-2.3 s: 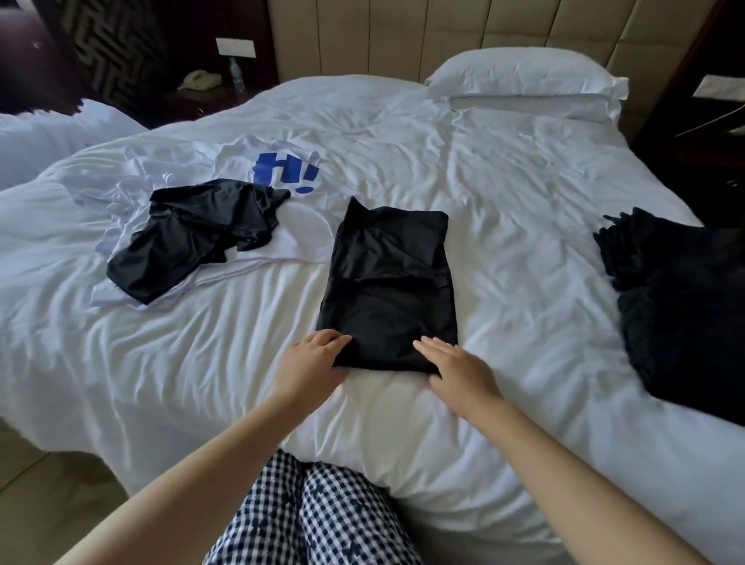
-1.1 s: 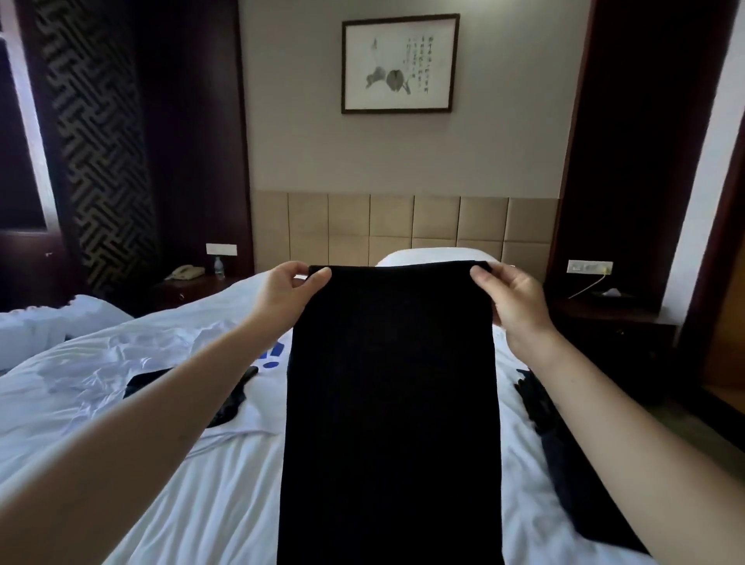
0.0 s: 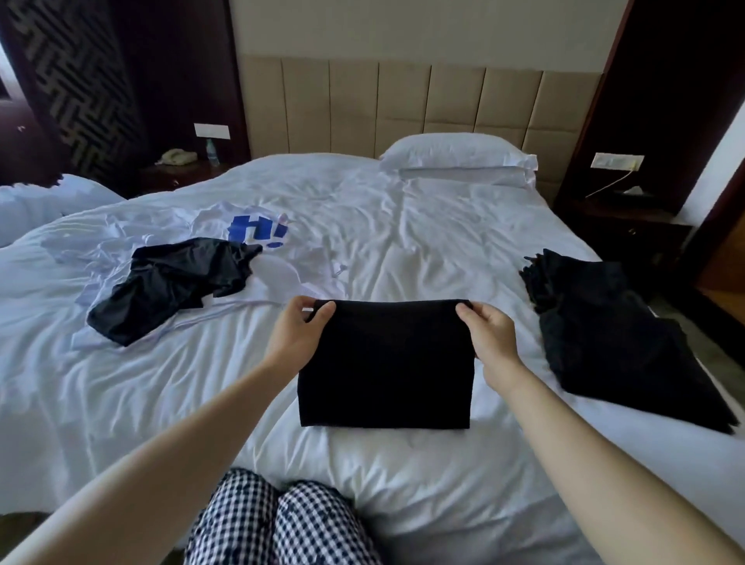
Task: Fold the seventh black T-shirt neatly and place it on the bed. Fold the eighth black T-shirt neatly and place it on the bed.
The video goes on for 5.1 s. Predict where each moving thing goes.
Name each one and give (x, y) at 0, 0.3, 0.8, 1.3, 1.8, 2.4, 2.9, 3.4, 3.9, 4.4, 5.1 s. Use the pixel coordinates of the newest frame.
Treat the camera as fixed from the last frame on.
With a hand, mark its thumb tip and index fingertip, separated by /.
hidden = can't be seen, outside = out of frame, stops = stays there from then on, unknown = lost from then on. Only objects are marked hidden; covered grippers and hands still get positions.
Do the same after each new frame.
plain black T-shirt: (387, 365) (383, 359) (374, 366) (381, 365) (466, 388) (687, 474) (667, 486) (608, 398) stops
left hand: (331, 301)/(323, 308) (335, 305)/(329, 312) (334, 323)/(324, 318) (328, 355)/(323, 332) (400, 354)/(414, 334) (595, 426)/(604, 392) (591, 443)/(578, 408) (476, 390)/(466, 353) (263, 339)/(257, 306) (159, 314)/(154, 289) (151, 316)/(143, 302)
right hand: (458, 305)/(452, 308) (444, 309)/(439, 316) (425, 329)/(436, 324) (435, 360)/(425, 332) (527, 377)/(518, 340) outside (715, 476)/(720, 454) (525, 387)/(520, 355) (308, 328)/(300, 304) (206, 299)/(196, 286) (176, 299)/(173, 300)

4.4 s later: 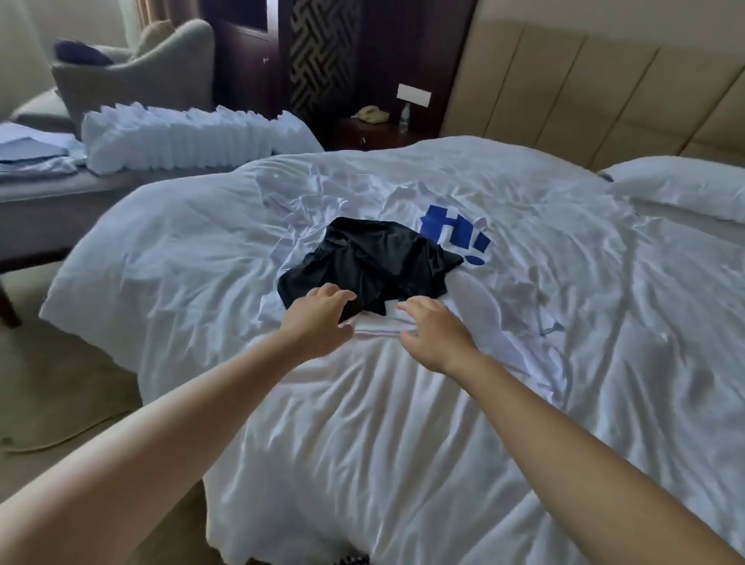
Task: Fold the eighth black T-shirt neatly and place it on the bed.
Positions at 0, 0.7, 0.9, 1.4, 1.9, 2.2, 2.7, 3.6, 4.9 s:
black T-shirt with green print: (368, 262) (370, 266) (378, 277) (445, 385) outside (597, 500) (513, 487) (535, 513) (672, 549)
left hand: (352, 323)/(353, 289) (337, 313)/(332, 292) (347, 326)/(348, 313) (518, 486)/(498, 471) outside (659, 332)/(622, 342) (457, 456)/(449, 428) (511, 515)/(519, 455) (582, 506)/(597, 482)
right hand: (408, 329)/(397, 303) (362, 299)/(358, 297) (380, 317)/(383, 328) (568, 464)/(563, 483) outside (732, 317)/(728, 332) (503, 464)/(492, 424) outside outside

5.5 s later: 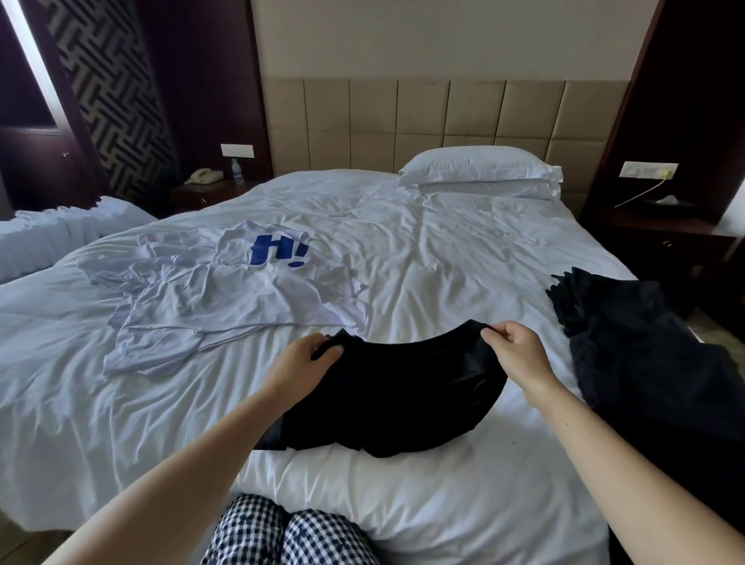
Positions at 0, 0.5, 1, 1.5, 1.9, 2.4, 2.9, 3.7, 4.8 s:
black T-shirt with green print: (392, 394) (388, 397) (372, 372) (394, 228) (418, 122) (421, 278) (423, 349) (420, 358) (413, 338)
left hand: (340, 347)/(333, 356) (340, 346)/(327, 348) (320, 295)/(322, 300) (360, 85)/(360, 88) outside (363, 297)/(360, 289) (354, 434)/(355, 426) (346, 437)/(354, 436) (310, 352)/(304, 352)
right hand: (483, 330)/(482, 337) (478, 336)/(479, 342) (469, 301)/(464, 305) (468, 107)/(462, 107) outside (502, 283)/(502, 281) (506, 444)/(501, 439) (502, 436)/(488, 443) (331, 344)/(318, 338)

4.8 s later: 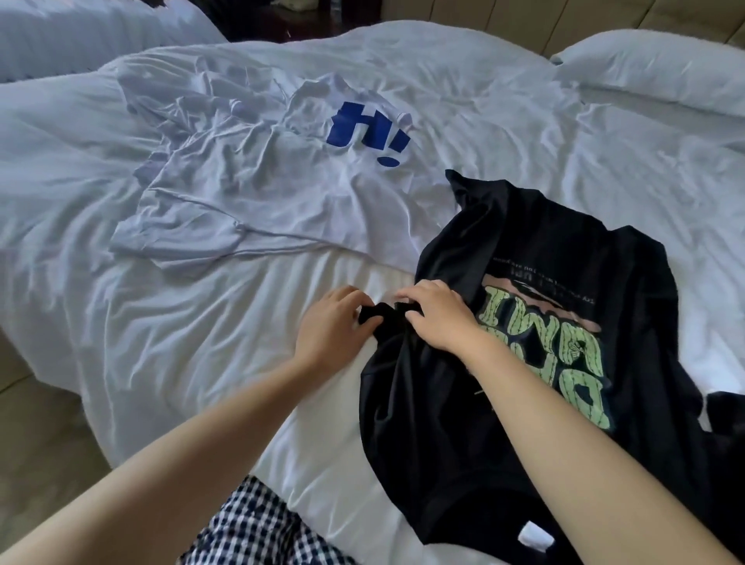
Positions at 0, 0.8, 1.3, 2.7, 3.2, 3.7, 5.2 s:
black T-shirt with green print: (541, 355) (520, 338) (490, 334) (573, 419) (578, 405) (553, 381) (555, 378)
left hand: (379, 314)/(370, 310) (224, 219)/(222, 214) (230, 296)/(232, 282) (599, 564)/(611, 525) outside (588, 444)/(573, 435) (628, 449)/(623, 443)
right hand: (409, 307)/(393, 290) (341, 215)/(319, 205) (312, 298)/(301, 278) outside/(676, 558) outside/(723, 561) (732, 497)/(711, 486) outside

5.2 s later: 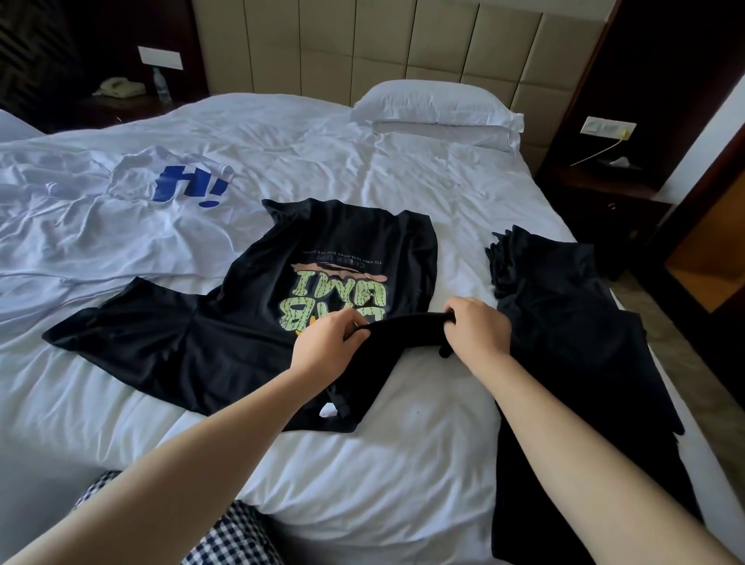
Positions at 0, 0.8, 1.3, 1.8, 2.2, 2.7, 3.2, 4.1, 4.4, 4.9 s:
black T-shirt with green print: (320, 303) (263, 300) (223, 304) (217, 299) (237, 316) (240, 322) (246, 318) (260, 378) (260, 378) (289, 345)
left hand: (364, 326)/(363, 325) (194, 332)/(174, 356) (146, 381)/(120, 377) (147, 385)/(139, 383) (151, 391)/(162, 378) (166, 408)/(183, 374) (149, 397)/(163, 381) (182, 404)/(183, 414) (255, 338)/(265, 326) (315, 276)/(319, 262)
right hand: (460, 318)/(446, 312) (182, 251)/(159, 253) (107, 327)/(84, 330) (66, 312)/(56, 311) (157, 335)/(144, 329) (223, 410)/(240, 378) (292, 408)/(274, 396) (276, 393)/(267, 385) (317, 316)/(307, 300) (357, 271)/(354, 259)

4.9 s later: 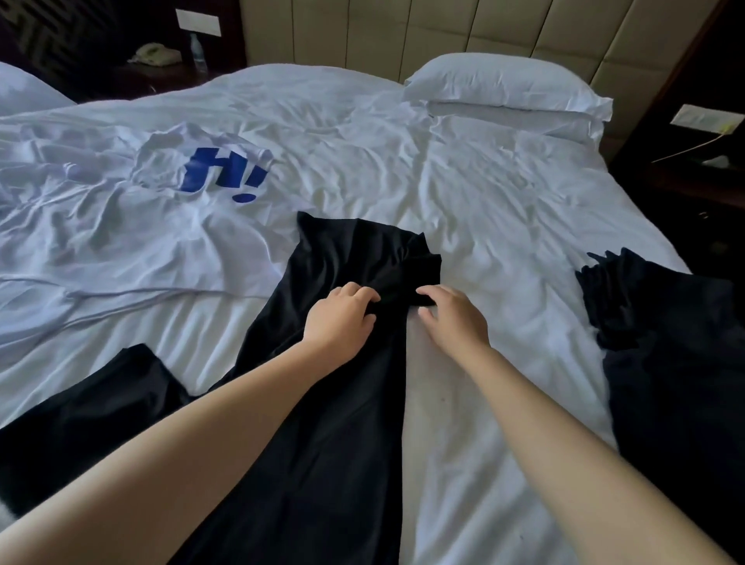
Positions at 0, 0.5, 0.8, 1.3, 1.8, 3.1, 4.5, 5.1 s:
black T-shirt with green print: (332, 390) (332, 379) (340, 363) (328, 340) (338, 361) (308, 414) (313, 438) (313, 432)
left hand: (372, 310)/(377, 291) (380, 313)/(377, 301) (338, 259)/(341, 255) (274, 269)/(276, 262) (273, 277)/(284, 258) (93, 446)/(52, 403) (336, 488)/(346, 464) (239, 496)/(257, 440)
right hand: (425, 305)/(420, 287) (428, 296)/(419, 289) (398, 216)/(388, 211) (292, 223)/(295, 196) (294, 249)/(299, 237) (160, 504)/(168, 438) (411, 543)/(389, 547) (318, 483)/(327, 420)

